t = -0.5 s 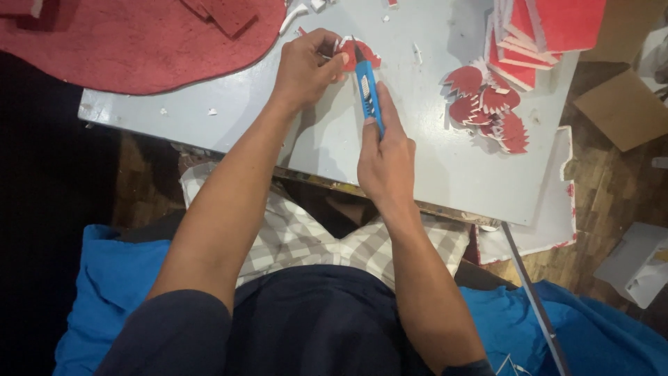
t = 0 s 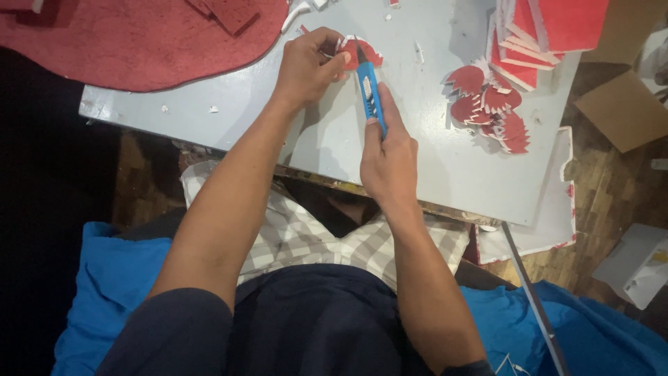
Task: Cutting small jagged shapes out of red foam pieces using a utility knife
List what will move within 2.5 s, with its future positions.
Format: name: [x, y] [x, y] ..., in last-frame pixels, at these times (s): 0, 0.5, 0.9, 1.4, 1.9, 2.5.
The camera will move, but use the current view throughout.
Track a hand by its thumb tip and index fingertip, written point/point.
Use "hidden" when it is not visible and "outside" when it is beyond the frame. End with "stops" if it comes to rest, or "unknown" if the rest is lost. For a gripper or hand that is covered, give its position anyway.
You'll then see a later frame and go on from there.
blue utility knife: [369, 92] [365, 78] [366, 76] [363, 76] [364, 74] [379, 86]
right hand: [377, 122]/[381, 86] [376, 106]/[377, 70] [376, 106]/[379, 68] [376, 104]/[374, 63] [377, 100]/[377, 64] [393, 107]/[385, 76]

